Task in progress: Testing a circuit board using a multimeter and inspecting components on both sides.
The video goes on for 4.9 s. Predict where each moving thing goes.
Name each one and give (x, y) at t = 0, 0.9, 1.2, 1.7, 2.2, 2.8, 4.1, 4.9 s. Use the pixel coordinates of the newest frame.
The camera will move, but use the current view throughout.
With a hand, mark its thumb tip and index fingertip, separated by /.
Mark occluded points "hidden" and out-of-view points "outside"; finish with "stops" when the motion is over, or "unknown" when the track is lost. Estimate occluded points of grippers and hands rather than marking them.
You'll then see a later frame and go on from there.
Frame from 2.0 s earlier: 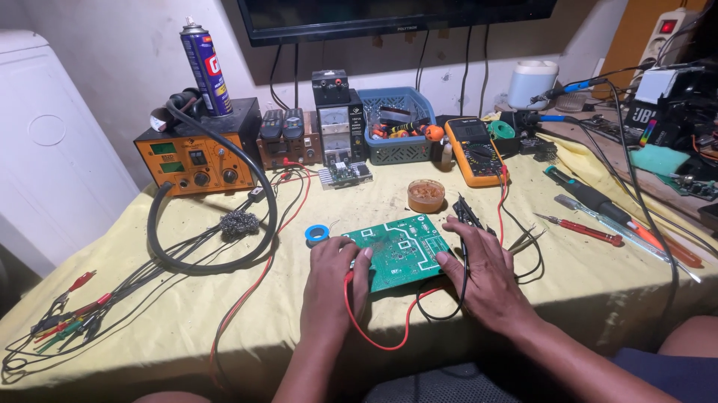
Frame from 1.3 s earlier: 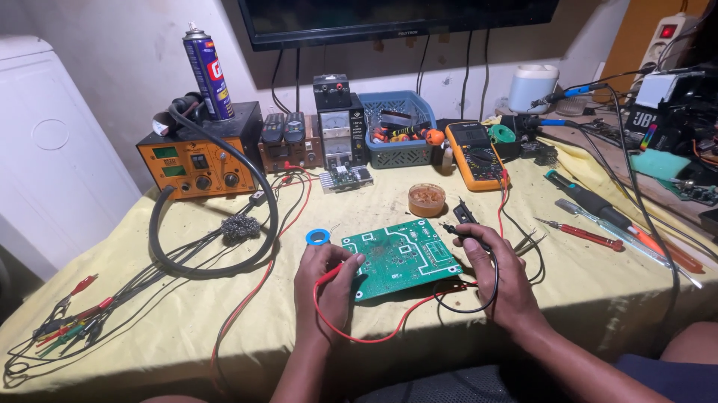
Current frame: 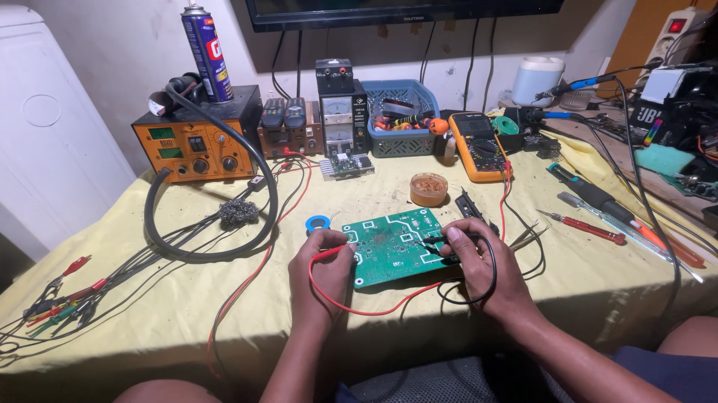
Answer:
black multimeter probe: (440, 238) (425, 244) (425, 244) (437, 238) (439, 235) (440, 237) (424, 242) (445, 232)
left hand: (351, 249)/(347, 241) (350, 248)/(347, 241) (352, 247)/(347, 240) (350, 245)/(345, 239) (344, 236)/(347, 247) (349, 245)/(351, 240) stops
right hand: (450, 227)/(439, 230) (435, 234)/(423, 237) (434, 235)/(422, 237) (446, 231)/(435, 231) (450, 234)/(440, 236) (453, 236)/(440, 237) (437, 236)/(421, 234) (448, 239)/(435, 223)

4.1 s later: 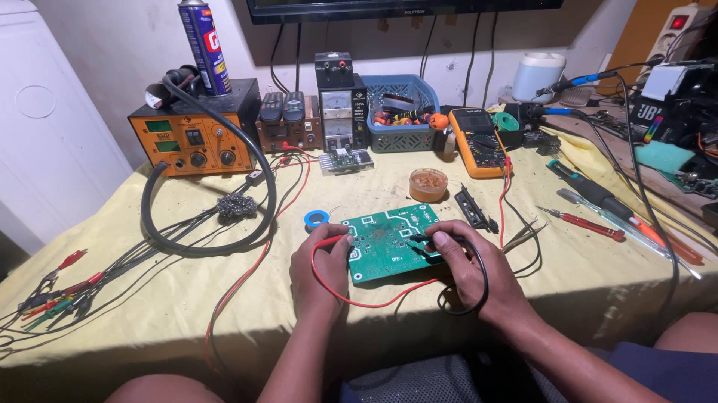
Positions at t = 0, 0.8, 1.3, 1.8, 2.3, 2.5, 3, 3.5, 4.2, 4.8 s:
black multimeter probe: (424, 237) (445, 227) (463, 241) (458, 238) stops
right hand: (437, 231)/(421, 229) (448, 234)/(435, 218) (465, 252)/(457, 228) (460, 259)/(453, 233) stops

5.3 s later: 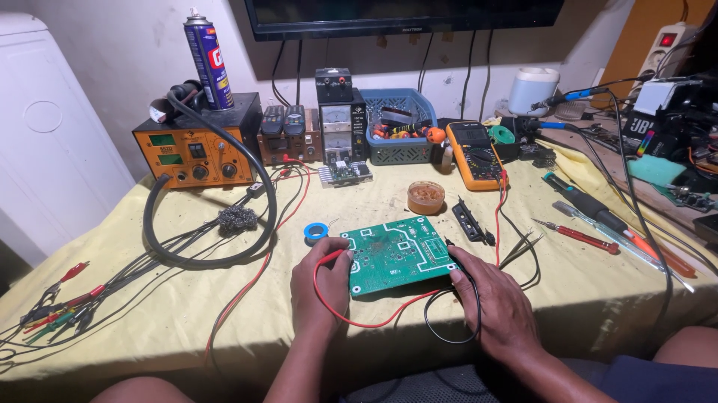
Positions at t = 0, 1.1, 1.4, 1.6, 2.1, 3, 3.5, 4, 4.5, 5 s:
black multimeter probe: (453, 251) (454, 251) (454, 251) (454, 251) (454, 252) (454, 251) (454, 251) (461, 244) (466, 232) (463, 229)
right hand: (454, 274)/(448, 247) (454, 274)/(449, 248) (453, 274)/(450, 248) (453, 274)/(450, 249) (453, 275)/(450, 249) (453, 275)/(451, 250) (453, 274)/(449, 248) (461, 250)/(453, 234) (463, 224)/(454, 220) (460, 233)/(459, 214)

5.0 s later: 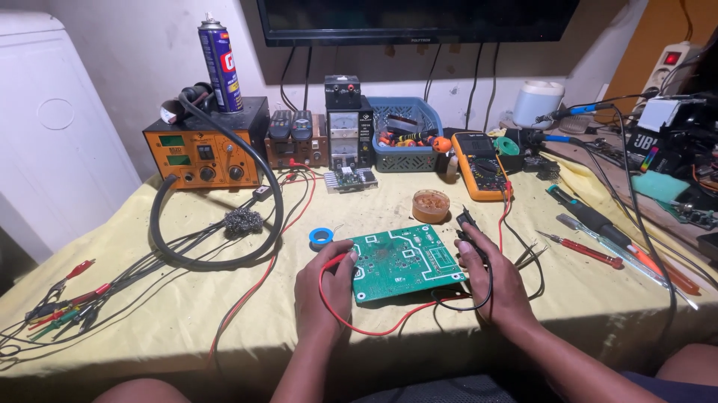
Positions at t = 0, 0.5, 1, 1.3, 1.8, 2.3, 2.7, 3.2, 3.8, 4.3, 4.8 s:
black multimeter probe: (467, 238) (473, 253) (471, 258) stops
left hand: (351, 254)/(357, 250) (337, 244)/(339, 236) (340, 259)/(351, 247) (341, 264)/(352, 248) (339, 263)/(352, 251) stops
right hand: (464, 243)/(462, 223) (457, 245)/(453, 257) (454, 251)/(449, 256) stops

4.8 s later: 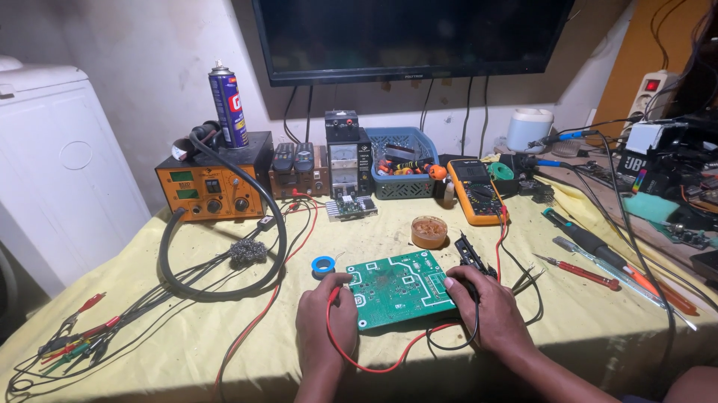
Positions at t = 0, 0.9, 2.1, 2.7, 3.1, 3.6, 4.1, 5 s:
left hand: (340, 295)/(354, 282) (339, 296)/(354, 283) (341, 292)/(352, 283) (339, 295)/(353, 283) (341, 290)/(354, 282) (339, 287)/(354, 282) (339, 281)/(354, 272) (341, 281)/(355, 273)
right hand: (448, 279)/(447, 280) (449, 279)/(447, 280) (444, 283)/(444, 278) (443, 286)/(442, 278) (436, 293)/(440, 276) (427, 321)/(438, 267) (433, 305)/(441, 269) (432, 301)/(442, 274)

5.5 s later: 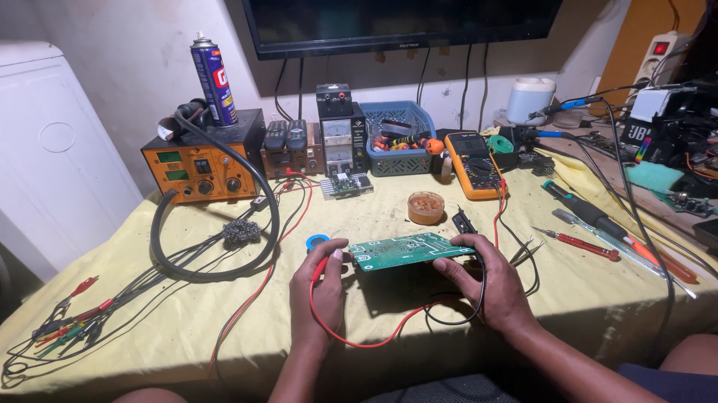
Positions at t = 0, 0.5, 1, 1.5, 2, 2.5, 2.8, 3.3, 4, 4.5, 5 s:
green circuit board: (407, 251) (410, 252) (413, 251) (409, 247) (406, 241) (397, 240) (398, 238) (397, 236) (395, 236) (398, 248) (397, 254)
red multimeter probe: (321, 266) (328, 270) (337, 275) (336, 274) (332, 273) (327, 275) (331, 274) stops
black multimeter probe: (480, 260) (482, 259) (483, 258) (479, 260) (473, 248) (472, 237) (473, 238) (475, 246) (472, 247) (473, 254) (466, 259)
left hand: (336, 253)/(353, 247) (350, 273)/(355, 251) (357, 274)/(362, 259) (355, 269)/(357, 257) (350, 263)/(355, 256) (352, 255)/(347, 248) (347, 259)/(349, 250) (346, 260)/(347, 252) (343, 257)/(345, 247) (346, 262)/(351, 258) (345, 264)/(352, 263)
right hand: (438, 263)/(451, 247) (442, 262)/(455, 246) (444, 259)/(456, 245) (464, 262)/(455, 230) (463, 249)/(451, 230) (444, 232)/(440, 224) (445, 229)/(440, 226) (451, 237)/(446, 234) (445, 242)/(446, 229) (446, 241)/(439, 245) (443, 256)/(439, 236)

